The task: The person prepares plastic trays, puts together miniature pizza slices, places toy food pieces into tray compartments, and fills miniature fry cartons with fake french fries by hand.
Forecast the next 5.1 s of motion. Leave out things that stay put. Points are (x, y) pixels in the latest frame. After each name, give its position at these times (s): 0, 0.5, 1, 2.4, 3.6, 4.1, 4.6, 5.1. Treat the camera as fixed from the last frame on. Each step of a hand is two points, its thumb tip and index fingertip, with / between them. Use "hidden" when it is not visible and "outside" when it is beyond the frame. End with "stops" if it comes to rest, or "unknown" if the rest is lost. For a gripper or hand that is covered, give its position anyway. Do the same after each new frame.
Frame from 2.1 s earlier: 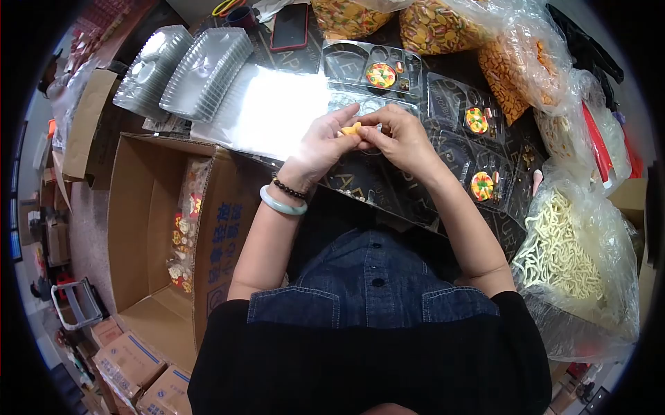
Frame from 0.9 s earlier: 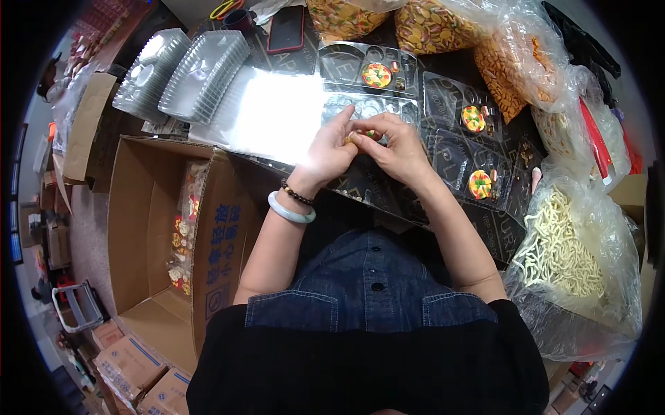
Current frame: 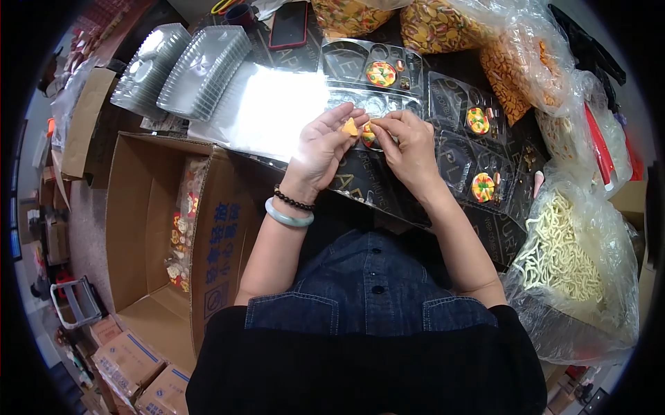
miniature pizza slice: (350, 128) (369, 134) (369, 129) (355, 143) hidden hidden hidden hidden
miniature pizza slice: hidden hidden hidden hidden (393, 126) (383, 143) (384, 140) (386, 137)
miniature pizza slice: hidden hidden hidden hidden (372, 134) (352, 139) (362, 137) (372, 136)
left hand: (351, 129)/(351, 106) (367, 138)/(362, 132) (366, 137)/(359, 128) outside (374, 108)/(379, 112) (368, 137)/(365, 132) (375, 145)/(376, 135) (370, 139)/(374, 132)
right hand: (376, 129)/(375, 123) (387, 131)/(386, 125) (390, 132)/(389, 127) (478, 279)/(484, 265) (396, 129)/(398, 122) (403, 142)/(402, 136) (393, 139)/(400, 136) (394, 142)/(398, 137)

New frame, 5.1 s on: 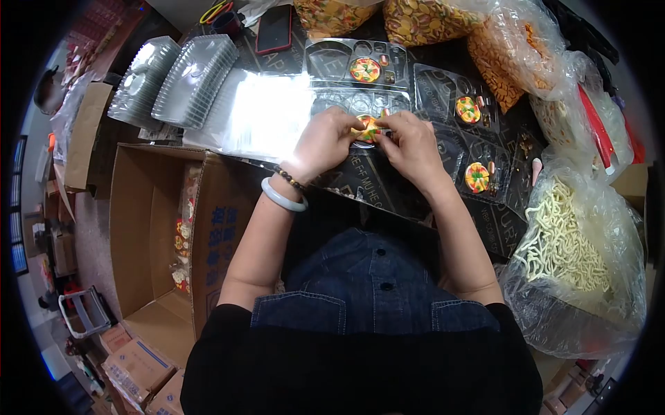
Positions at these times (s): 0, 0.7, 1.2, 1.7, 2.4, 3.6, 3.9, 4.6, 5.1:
miniature pizza slice: (357, 132) (359, 133) (368, 137) (366, 136) (364, 144) (360, 145) (361, 145) (370, 142) hidden
left hand: (356, 135)/(360, 128) (351, 137)/(350, 132) (360, 142)/(361, 134) (361, 143)/(359, 139) (357, 142)/(351, 137) (351, 142)/(346, 135) (355, 140)/(349, 129) (519, 225)/(530, 167) (467, 143)/(454, 109)
right hand: (380, 137)/(384, 131) (370, 141)/(369, 135) (383, 137)/(383, 129) (377, 139)/(378, 135) (380, 143)/(382, 138) (374, 142)/(379, 138) (370, 141)/(372, 126) (492, 160)/(470, 141) (563, 178)/(570, 175)

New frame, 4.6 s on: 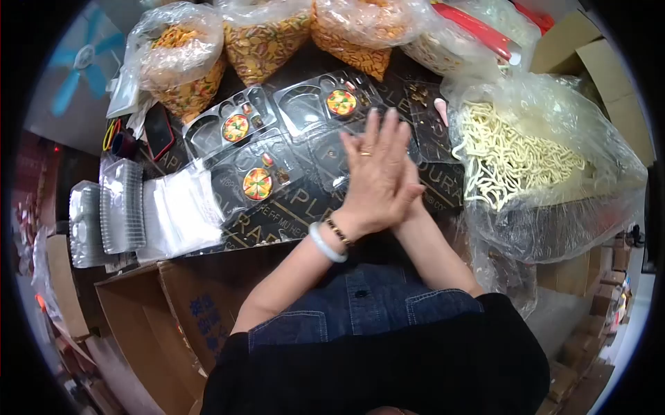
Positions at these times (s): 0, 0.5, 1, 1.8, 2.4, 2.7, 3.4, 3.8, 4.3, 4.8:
toy fried egg: hidden hidden hidden hidden (429, 20) (343, 95) (332, 90) (326, 87) stops
toy fried egg: hidden hidden hidden hidden hidden (341, 118) (290, 118) (234, 114) (213, 101) (219, 107)
toy fried egg: hidden hidden hidden hidden hidden hidden (274, 129) (242, 128) (208, 127) (212, 137)
left hand: (423, 183)/(402, 124) (351, 134)/(323, 112) (334, 127)/(316, 116) (304, 118)/(292, 112) (335, 72)/(349, 67) (330, 94)/(342, 90) (295, 118)/(287, 113) (218, 125)/(221, 120) (201, 132)/(202, 128) (203, 145)/(205, 139)
right hand: (373, 138)/(342, 135) (464, 101)/(470, 93) (461, 17)/(450, 10) (427, 21)/(418, 28) (420, 15)/(410, 21) (345, 80)/(335, 83) (292, 96)/(290, 98) (228, 105)/(229, 111) (207, 94)/(208, 98) (205, 137)/(208, 138)

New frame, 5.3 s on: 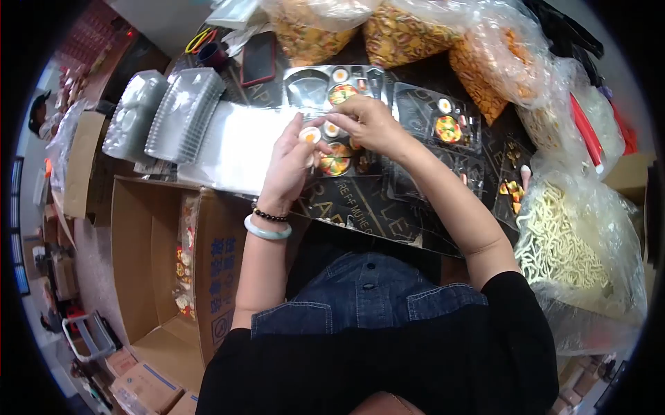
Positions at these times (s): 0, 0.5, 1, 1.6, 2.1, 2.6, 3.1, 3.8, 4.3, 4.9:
toy fried egg: (310, 136) (453, 155) (447, 162) (444, 170) stops
toy fried egg: hidden (394, 175) hidden hidden hidden hidden (503, 213) stops
handful of toy fried eggs: hidden hidden hidden hidden hidden hidden hidden (585, 118) (598, 131) hidden
left hand: (314, 141)/(304, 113) (417, 170)/(417, 159) (435, 178)/(440, 166) (514, 225)/(520, 213) (400, 162)/(397, 142) (350, 129)/(339, 102) (387, 135)/(379, 111) (444, 167)/(443, 139) (470, 151)/(470, 141) (448, 166)/(451, 157)
right hand: (331, 123)/(330, 117) (460, 157)/(460, 148) (459, 168)/(461, 169) (564, 150)/(565, 143) outside (519, 26)/(523, 21) (551, 95)/(547, 93) (579, 113)/(575, 106) (590, 120)/(585, 118) (496, 44)/(490, 38)

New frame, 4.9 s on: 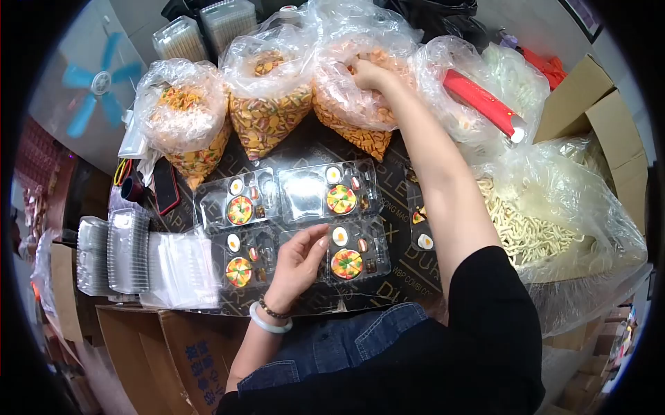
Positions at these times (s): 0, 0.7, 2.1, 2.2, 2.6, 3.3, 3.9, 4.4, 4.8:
small orange toy food piece: hidden hidden (270, 147) (298, 147) (344, 165) (348, 166) stops
small orange toy food piece: hidden hidden hidden hidden hidden (318, 186) (246, 238) stops
left hand: (326, 239)/(330, 226) (299, 246)/(303, 233) (222, 245)/(223, 237) (221, 226)/(222, 219) (250, 191)/(252, 184) (230, 198)/(228, 186) (226, 262)/(222, 247) (242, 255)/(243, 247) (249, 260)/(247, 258)
right hand: (351, 76)/(345, 73) (365, 76)/(368, 71) (250, 152)/(260, 156) (277, 153)/(285, 155) (331, 169)/(333, 163) (298, 198)/(303, 186) (240, 242)/(231, 223) (270, 220)/(272, 217) (276, 211)/(275, 205)

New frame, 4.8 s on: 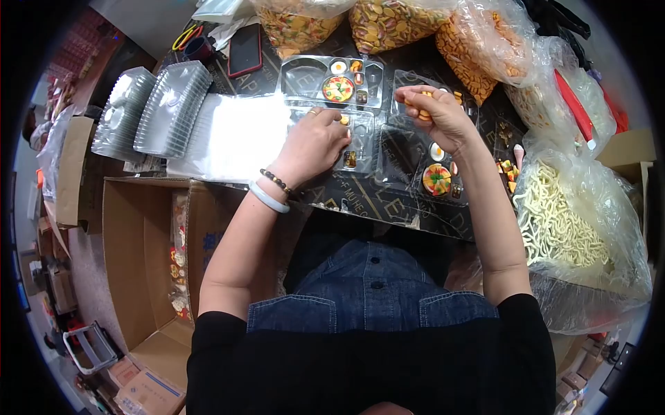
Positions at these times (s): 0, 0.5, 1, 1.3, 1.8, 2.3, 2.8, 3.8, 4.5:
small orange toy food piece: (425, 96) (391, 105) (453, 152) stops
pink toy ice cream cone: (519, 155) (519, 155) (519, 155) (519, 155) (519, 155) (519, 155) (507, 122) (471, 116) (471, 116)
left hand: (343, 140)/(340, 137) (344, 143)/(341, 141) (344, 136)/(352, 122) (348, 134)/(356, 120) (436, 161)/(448, 151) (465, 176)/(471, 163) (463, 180)/(467, 163) (439, 153)/(452, 141) (444, 161)/(457, 150)
right hand: (405, 95)/(398, 92) (369, 107)/(372, 103) (458, 151)/(467, 140) (458, 132)/(460, 142) (447, 169)/(450, 164) (506, 173)/(510, 174) (511, 123)/(511, 123) (570, 123)/(567, 118) (608, 146)/(604, 142)

